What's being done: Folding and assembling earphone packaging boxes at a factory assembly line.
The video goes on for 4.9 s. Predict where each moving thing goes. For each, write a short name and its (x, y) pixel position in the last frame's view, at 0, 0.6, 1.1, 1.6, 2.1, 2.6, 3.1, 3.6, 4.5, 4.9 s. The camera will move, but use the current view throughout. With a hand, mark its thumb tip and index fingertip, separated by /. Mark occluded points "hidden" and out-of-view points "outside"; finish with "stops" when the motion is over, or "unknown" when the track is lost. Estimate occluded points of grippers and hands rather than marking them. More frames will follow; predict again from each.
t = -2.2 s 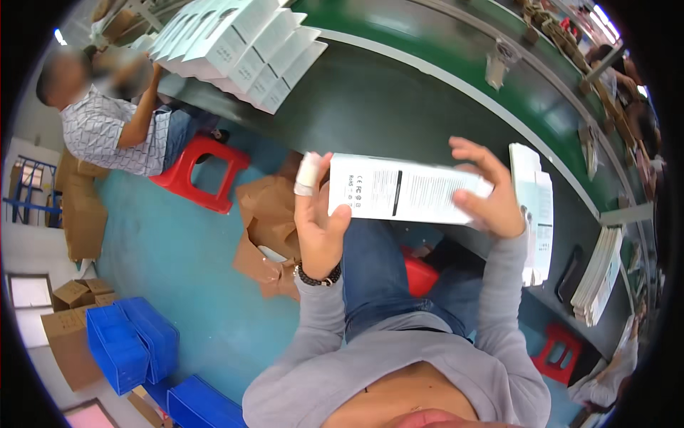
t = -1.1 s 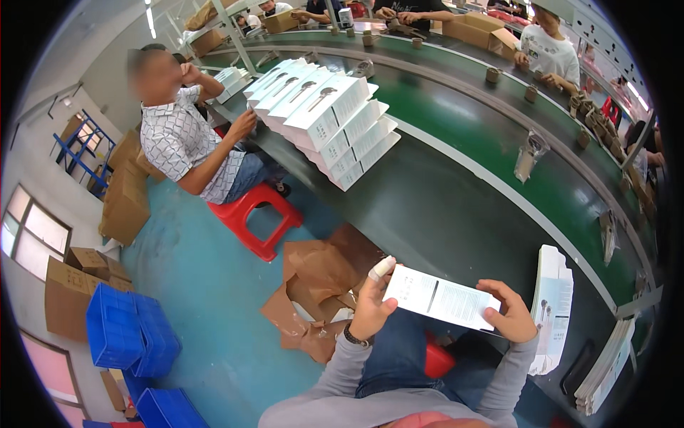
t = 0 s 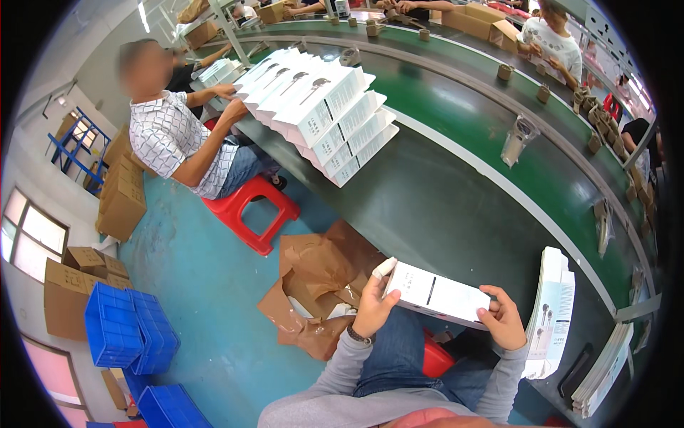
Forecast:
white earphone packaging box: (439, 294) (437, 300) (414, 235) (409, 185) (416, 164) (407, 179) (413, 167) (403, 165) (394, 156) (391, 156)
white earphone packaging box: hidden hidden hidden hidden hidden hidden hidden hidden (568, 317) (553, 329)
left hand: (400, 290)/(391, 259) (397, 297)/(383, 262) (409, 297)/(359, 260) (393, 231)/(386, 219) (397, 207)/(391, 196) (396, 191)/(407, 179) (427, 190)/(395, 173) (392, 218)/(390, 181) (392, 193)/(385, 176) (469, 375)/(461, 344)
right hand: (481, 312)/(482, 290) (485, 308)/(489, 287) (491, 303)/(491, 290) (468, 238)/(459, 211) (545, 178)/(524, 158) (441, 201)/(424, 173) (411, 200)/(423, 182) (580, 324)/(582, 321) (540, 371)/(570, 341) (533, 397)/(540, 390)

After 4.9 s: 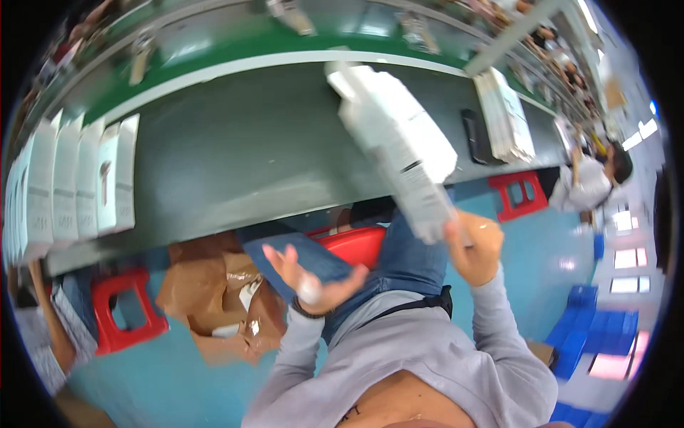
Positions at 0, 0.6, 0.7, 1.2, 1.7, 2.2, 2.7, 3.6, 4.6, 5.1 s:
white earphone packaging box: (393, 155) (349, 278) (349, 277) (325, 249) (335, 253) (348, 247) (332, 246) (334, 257) (123, 198) (95, 179)
left hand: (360, 265)/(300, 274) (371, 312)/(374, 260) (370, 304)/(365, 255) (346, 277)/(317, 252) (362, 307)/(336, 220) (361, 303)/(313, 260) (347, 263)/(327, 239) (378, 270)/(337, 256) (113, 300)/(63, 305) (104, 219)/(80, 245)
right hand: (446, 225)/(445, 213) (395, 263)/(388, 258) (393, 262)/(385, 252) (354, 265)/(359, 242) (357, 265)/(337, 243) (361, 277)/(339, 210) (355, 261)/(340, 211) (335, 255)/(333, 239) (405, 186)/(400, 140) unknown

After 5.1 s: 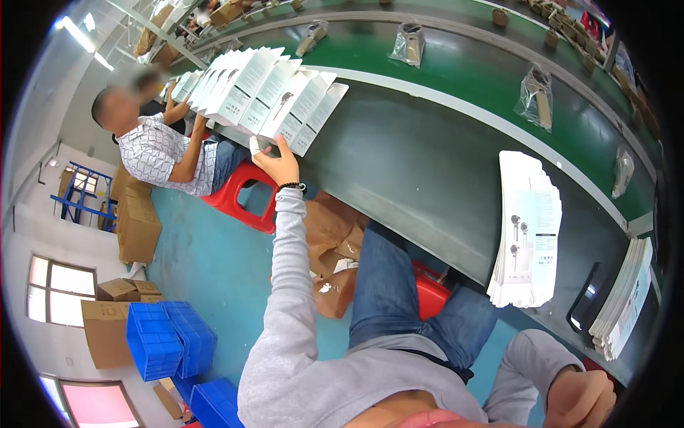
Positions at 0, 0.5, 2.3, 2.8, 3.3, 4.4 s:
white earphone packaging box: (529, 230) (529, 230) (430, 252) (418, 249) (436, 273) (415, 284)
left hand: (282, 137)/(254, 137) (301, 151)/(266, 150) (431, 266)/(427, 234) (426, 300)/(415, 231) (429, 310)/(441, 258) (432, 333)/(418, 278)

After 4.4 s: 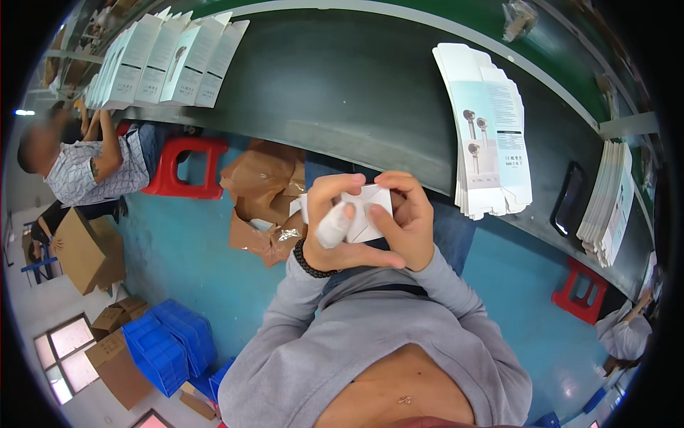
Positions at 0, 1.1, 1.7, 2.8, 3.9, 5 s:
white earphone packaging box: (364, 214) (169, 61) stops
white earphone packaging box: (486, 128) (486, 134) (386, 206) (440, 197) (420, 244) (422, 239)
left hand: (400, 268)/(351, 213) (223, 98)/(155, 107) (402, 248)/(446, 223) (439, 273)/(414, 195) (445, 300)/(407, 260) (420, 316)/(363, 202)
right hand: (371, 214)/(379, 179) (493, 233)/(492, 193) (470, 219)/(464, 191) (441, 256)/(459, 179) (428, 248)/(422, 238) (412, 276)/(440, 200)

